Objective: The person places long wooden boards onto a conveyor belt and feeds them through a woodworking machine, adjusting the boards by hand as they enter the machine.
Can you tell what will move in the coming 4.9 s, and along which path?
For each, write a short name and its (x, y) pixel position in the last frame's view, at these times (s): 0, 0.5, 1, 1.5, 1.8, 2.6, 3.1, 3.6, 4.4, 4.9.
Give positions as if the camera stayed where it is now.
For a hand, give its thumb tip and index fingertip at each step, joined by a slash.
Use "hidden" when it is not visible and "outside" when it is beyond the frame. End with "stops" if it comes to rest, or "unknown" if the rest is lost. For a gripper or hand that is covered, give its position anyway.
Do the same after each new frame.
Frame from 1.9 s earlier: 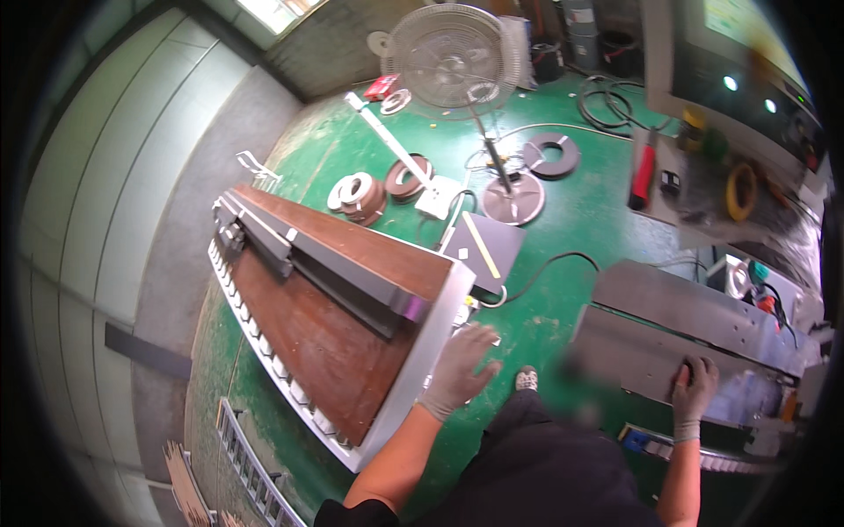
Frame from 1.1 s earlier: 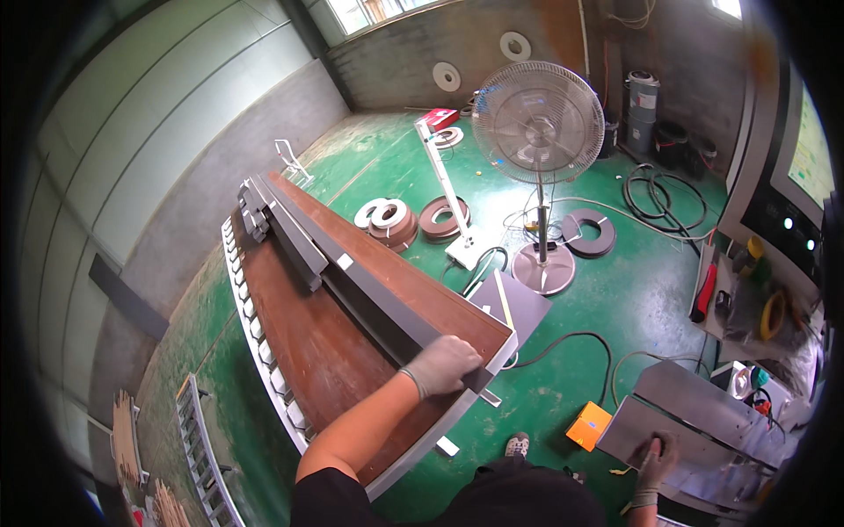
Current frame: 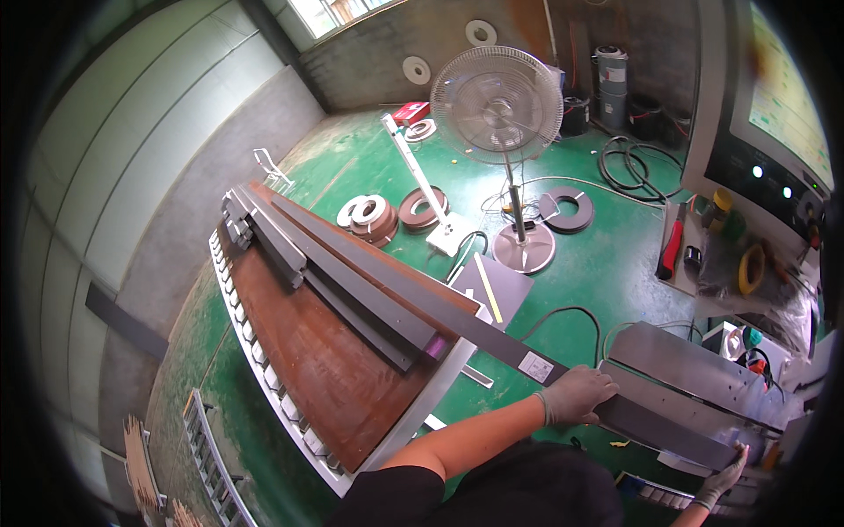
long dark gray board with white label: (494, 343) (627, 393) (678, 393) (736, 413) (710, 404) (729, 409) (687, 400) (716, 410) (716, 413) (741, 418)
left hand: (592, 419)/(613, 389) (595, 414)/(619, 382) (644, 407)/(666, 386) (691, 430)/(711, 408) (729, 443)/(747, 420) (650, 419)/(673, 383) (604, 394)/(622, 355) (650, 413)/(670, 376) (644, 417)/(664, 377) (635, 410)/(655, 382)
right hand: (745, 450)/(743, 441) (734, 451)/(739, 447) (713, 488)/(715, 489) (717, 495)/(713, 496) (721, 493)/(716, 492) (716, 492)/(708, 508) (716, 482)/(707, 495) (714, 480)/(704, 493) (712, 481)/(704, 492) (708, 439)/(717, 427)

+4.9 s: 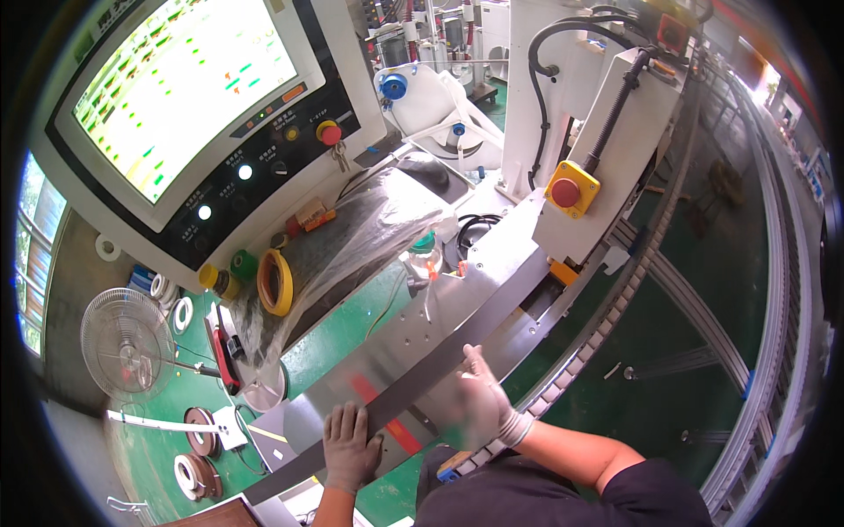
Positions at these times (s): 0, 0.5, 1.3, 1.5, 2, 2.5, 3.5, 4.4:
long dark gray board with white label: (425, 374) (409, 386) (441, 365) (463, 343) (497, 307) hidden hidden hidden
left hand: (380, 438)/(362, 410) (406, 417)/(393, 388) (385, 436)/(346, 411) (403, 414)/(366, 391) (413, 411)/(388, 380) (412, 406)/(381, 376) outside (331, 522)/(314, 508)
right hand: (460, 379)/(467, 347) (521, 318)/(513, 299) (527, 330)/(510, 320) (507, 351)/(492, 334) (493, 383)/(479, 353) (543, 307)/(528, 288) (415, 369)/(433, 367) (415, 428)/(429, 424)

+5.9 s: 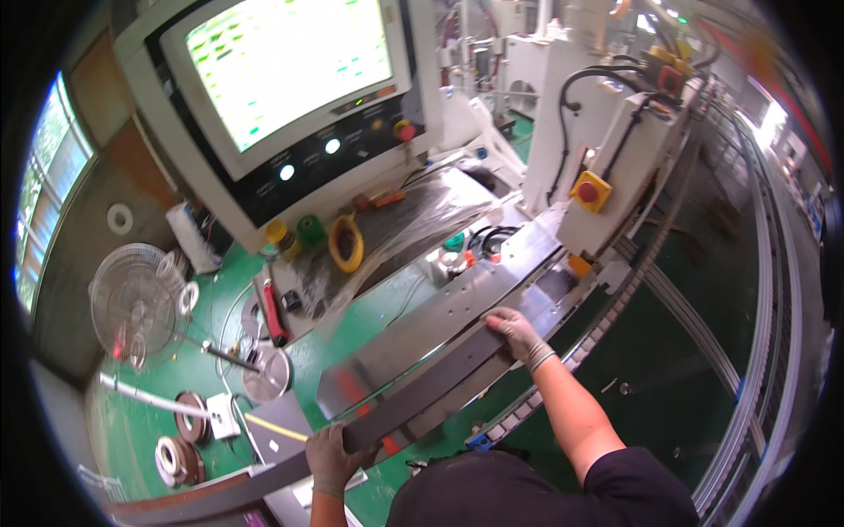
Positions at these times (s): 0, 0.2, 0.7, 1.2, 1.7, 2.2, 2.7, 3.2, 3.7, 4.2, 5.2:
long dark gray board with purple label: (343, 440) (298, 464) (272, 476) (332, 450) (407, 382) (475, 333) (421, 382) (336, 430) (324, 437) (365, 417) (314, 446)
left hand: (373, 448)/(343, 428) (380, 447)/(356, 428) (394, 437)/(366, 410) (411, 431)/(389, 399) (444, 395)/(438, 364) (512, 346)/(504, 317) (525, 329)/(518, 301) (438, 407)/(412, 374) (410, 404)/(380, 375) (448, 383)/(424, 358) (267, 485)/(251, 455)
right hand: (486, 320)/(482, 318) (495, 306)/(495, 306) (530, 290)/(522, 287) (556, 279)/(554, 281) (496, 363)/(503, 346) (558, 312)/(548, 302) (576, 346)/(573, 339) (599, 338)/(595, 335) (574, 341)/(578, 343) (576, 342)/(581, 348) (519, 341)/(499, 334)

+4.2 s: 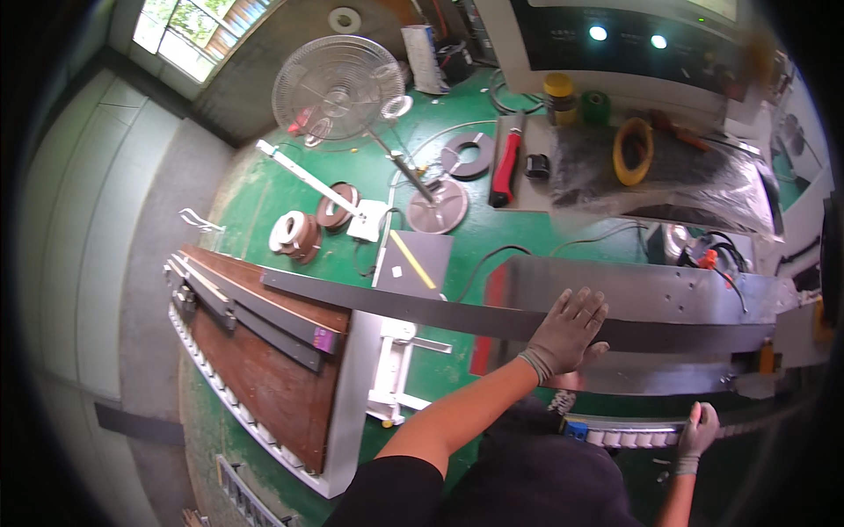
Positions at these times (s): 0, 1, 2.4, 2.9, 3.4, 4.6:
long dark gray board with purple label: (527, 327) (507, 321) (624, 335) (673, 337) (717, 334) hidden
left hand: (601, 344)/(603, 303) (366, 309)/(373, 274) (499, 329)/(493, 328) (580, 357)/(573, 353) (655, 354)/(649, 345) (573, 374)/(582, 351)
right hand: (700, 404)/(696, 413) (681, 363)/(672, 340) (582, 377)/(579, 347) (645, 385)/(644, 348) (684, 392)/(676, 354) (657, 362)/(668, 341)

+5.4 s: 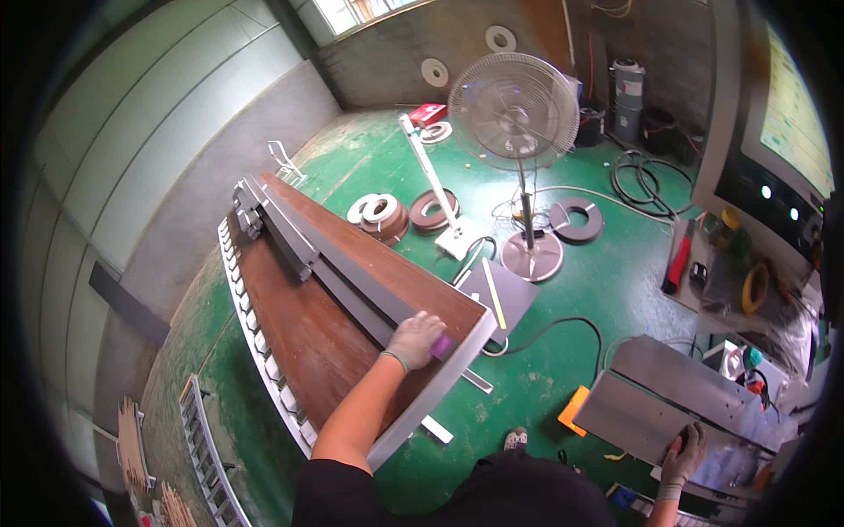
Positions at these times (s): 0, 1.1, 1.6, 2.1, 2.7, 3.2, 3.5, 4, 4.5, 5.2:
long dark gray board with purple label: (350, 270) (353, 284) (361, 287) (360, 265) (374, 280) (392, 299) (409, 304) (412, 285) (459, 303) (446, 329)
long dark gray board: hidden (354, 287) (367, 296) (367, 274) (380, 289) (397, 306) (403, 312) (384, 298) stops
left hand: (426, 349)/(441, 326) (501, 397)/(518, 377) (422, 365)/(406, 342) (423, 365)/(408, 342) (418, 363)/(403, 342) (417, 358)/(401, 340) (418, 358)/(403, 339) (434, 354)/(420, 331) (494, 358)/(502, 329) (513, 402)/(525, 368)
right hand: (680, 439)/(692, 427) (602, 425)/(612, 406) (479, 390)/(473, 355) (472, 354)/(467, 318) (488, 385)/(490, 346) (503, 409)/(505, 367) (519, 394)/(523, 355) (560, 408)/(562, 379) (615, 458)/(616, 434) (631, 481)/(639, 455)

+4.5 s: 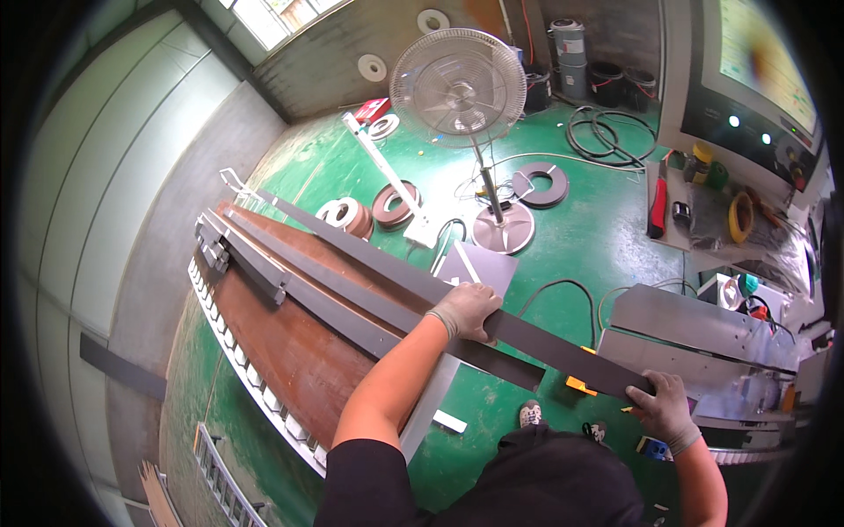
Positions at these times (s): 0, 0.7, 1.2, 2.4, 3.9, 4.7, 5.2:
long dark gray board with purple label: (442, 294) (433, 325) (456, 320) (622, 345) (696, 355) (682, 359) (668, 364)
left hand: (490, 341)/(492, 310) (520, 381)/(524, 344) (545, 376)/(540, 339) (630, 375)/(645, 344) (630, 361)/(643, 326) (642, 358)/(643, 325) (679, 372)/(691, 337)
right hand: (636, 415)/(632, 391) (657, 433)/(660, 407) (678, 419)/(677, 396) (686, 399)/(692, 388) (736, 433)/(734, 434) (737, 438)/(734, 441) (741, 439)/(738, 446)

